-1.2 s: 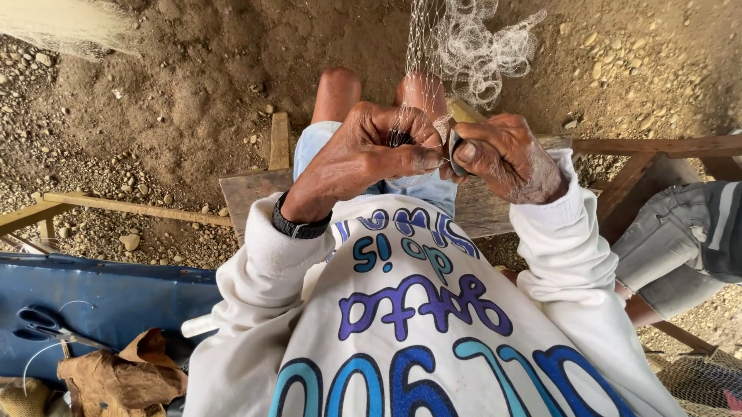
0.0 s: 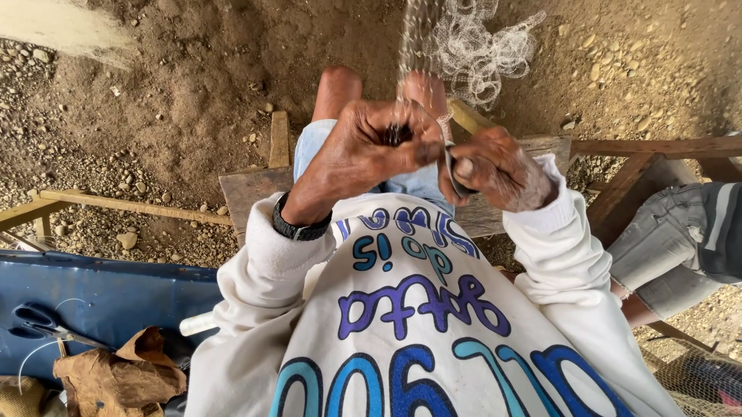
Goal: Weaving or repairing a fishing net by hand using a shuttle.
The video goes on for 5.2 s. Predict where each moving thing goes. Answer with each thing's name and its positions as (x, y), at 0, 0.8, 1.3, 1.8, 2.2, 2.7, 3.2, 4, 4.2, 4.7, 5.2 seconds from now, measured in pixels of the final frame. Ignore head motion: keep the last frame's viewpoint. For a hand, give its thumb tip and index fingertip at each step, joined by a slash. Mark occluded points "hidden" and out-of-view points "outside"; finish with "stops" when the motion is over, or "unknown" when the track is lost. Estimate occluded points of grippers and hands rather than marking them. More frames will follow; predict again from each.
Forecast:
dark-bladed knife: (453, 169) (453, 136) (464, 128) (459, 128) (459, 130) (457, 136) (472, 133) (463, 137) (474, 135) (460, 142) (459, 152)
left hand: (448, 153)/(425, 150) (430, 127)/(433, 124) (440, 141)/(433, 135) (449, 148)/(435, 142) (448, 147)/(431, 143) (448, 153)/(430, 150) (453, 157)/(424, 167) (453, 155)/(423, 164) (458, 159)/(431, 166) (451, 160)/(429, 165) (458, 165)/(428, 171)
right hand: (459, 169)/(440, 176) (451, 140)/(443, 137) (467, 130)/(451, 132) (462, 77)/(465, 89) (467, 80)/(483, 80) (472, 114)/(502, 103) (487, 135)/(529, 123) (513, 186)/(556, 185) (522, 195)/(564, 194) (523, 215)/(558, 214) (510, 216)/(512, 208)

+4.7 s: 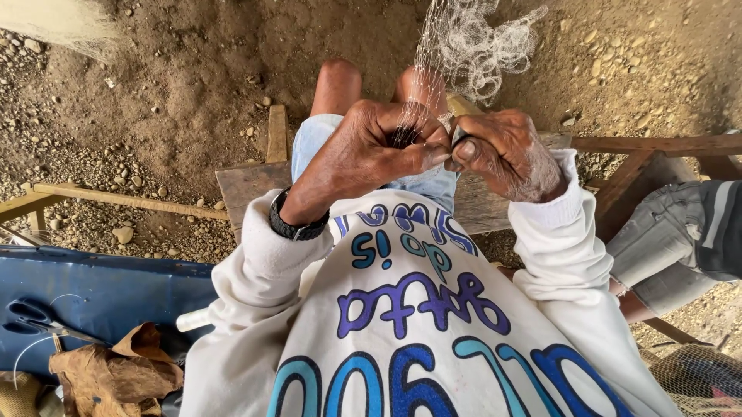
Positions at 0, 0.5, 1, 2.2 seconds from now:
dark-bladed knife: (458, 139) (456, 149) (453, 155) (448, 152)
clear nylon fishing net: (428, 66) (427, 68) (427, 72) (383, 54)
left hand: (448, 159)/(426, 164) (456, 165)/(425, 170) (454, 172)/(429, 170) (406, 99)/(411, 106)
right hand: (521, 213)/(556, 213) (507, 215)/(509, 207) (479, 192)/(456, 175) (414, 155)/(415, 144)

